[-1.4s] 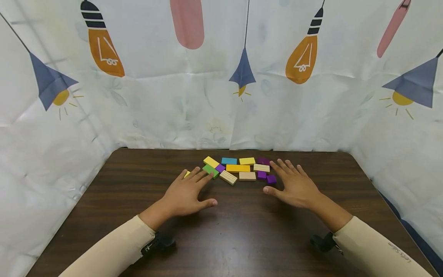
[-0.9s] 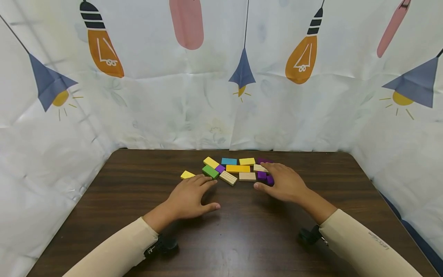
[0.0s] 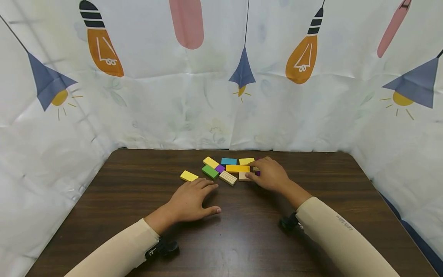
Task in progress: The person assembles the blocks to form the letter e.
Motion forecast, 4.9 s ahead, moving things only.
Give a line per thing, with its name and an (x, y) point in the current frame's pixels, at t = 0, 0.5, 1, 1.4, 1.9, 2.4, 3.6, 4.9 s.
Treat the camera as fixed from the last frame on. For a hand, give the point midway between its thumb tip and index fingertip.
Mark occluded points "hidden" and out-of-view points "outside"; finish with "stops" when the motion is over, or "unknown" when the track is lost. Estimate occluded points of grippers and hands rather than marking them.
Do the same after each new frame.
long orange block: (238, 168) (238, 168) (238, 169) (239, 171) (239, 170) (239, 169) (240, 192) (233, 211)
right hand: (241, 171) (236, 171) (240, 172) (241, 174) (239, 173) (240, 171) (242, 194) (234, 215)

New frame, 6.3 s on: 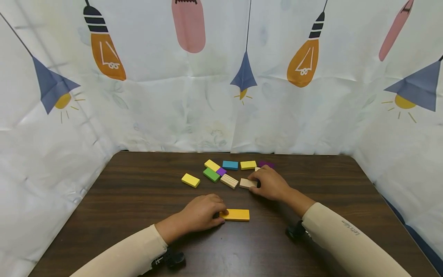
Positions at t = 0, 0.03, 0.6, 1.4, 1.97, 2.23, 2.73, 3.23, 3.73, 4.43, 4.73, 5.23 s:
plain wooden block: (248, 184) (248, 184) (256, 183) (261, 204) (259, 215) (258, 215) (254, 214) stops
dark purple rectangular block: (267, 164) (267, 164) (267, 164) (267, 164) (267, 164) (267, 164) (267, 164) (267, 164) (267, 164) (265, 164) (268, 165) (277, 171)
right hand: (242, 187) (242, 187) (251, 186) (256, 208) (253, 218) (252, 218) (248, 217) (247, 214) (261, 177) (268, 168) (271, 170) (276, 172)

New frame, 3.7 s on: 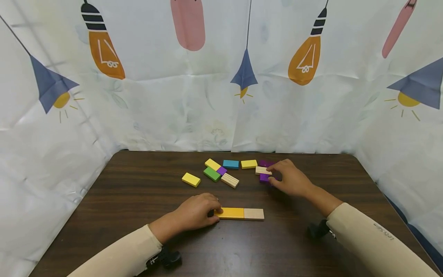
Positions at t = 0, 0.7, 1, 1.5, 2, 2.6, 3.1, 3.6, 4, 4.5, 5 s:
dark purple rectangular block: (266, 164) (266, 164) (268, 164) (278, 170) (278, 171) (281, 174) (272, 185) (264, 195) (261, 199) stops
right hand: (262, 177) (269, 167) (272, 169) (277, 171) (272, 171) (274, 176) (264, 187) (257, 197) (254, 201) stops

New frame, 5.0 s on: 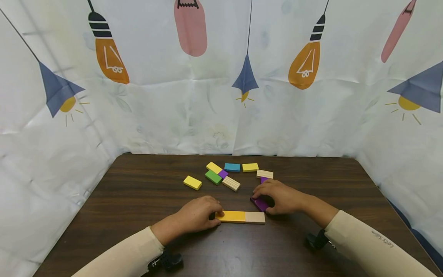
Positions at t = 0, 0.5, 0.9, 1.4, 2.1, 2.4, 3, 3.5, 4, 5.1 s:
striped wooden block: (265, 174) (265, 174) (265, 174) (265, 174) (266, 173) (264, 168) (253, 177) (244, 187) (239, 195) (241, 192)
right hand: (253, 207) (255, 194) (258, 178) (263, 173) (264, 176) (263, 171) (252, 180) (242, 190) (236, 197) (239, 193)

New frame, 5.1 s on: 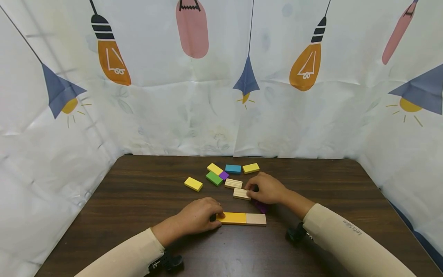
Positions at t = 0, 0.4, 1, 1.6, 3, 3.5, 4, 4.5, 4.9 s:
striped wooden block: (234, 184) (234, 184) (234, 183) (234, 182) (219, 193) (221, 193) stops
right hand: (240, 195) (239, 190) (232, 185) (233, 183) (217, 194) (218, 192) (220, 193) (224, 188) (236, 188)

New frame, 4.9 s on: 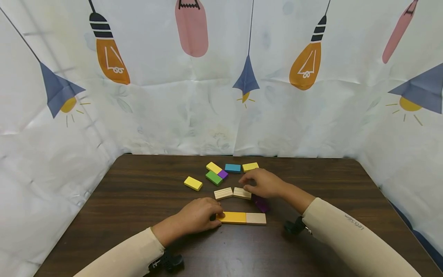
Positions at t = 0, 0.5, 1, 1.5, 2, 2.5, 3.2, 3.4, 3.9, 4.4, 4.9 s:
yellow rectangular block: (193, 183) (193, 183) (193, 183) (193, 183) (193, 183) (193, 183) (195, 185) (193, 186) (200, 191) (206, 199) (208, 202)
left hand: (215, 224) (214, 224) (214, 225) (214, 224) (214, 214) (199, 185) (186, 184) (186, 187) (192, 193) (198, 202) (199, 205)
right hand: (235, 187) (244, 202) (239, 221) (237, 226) stops

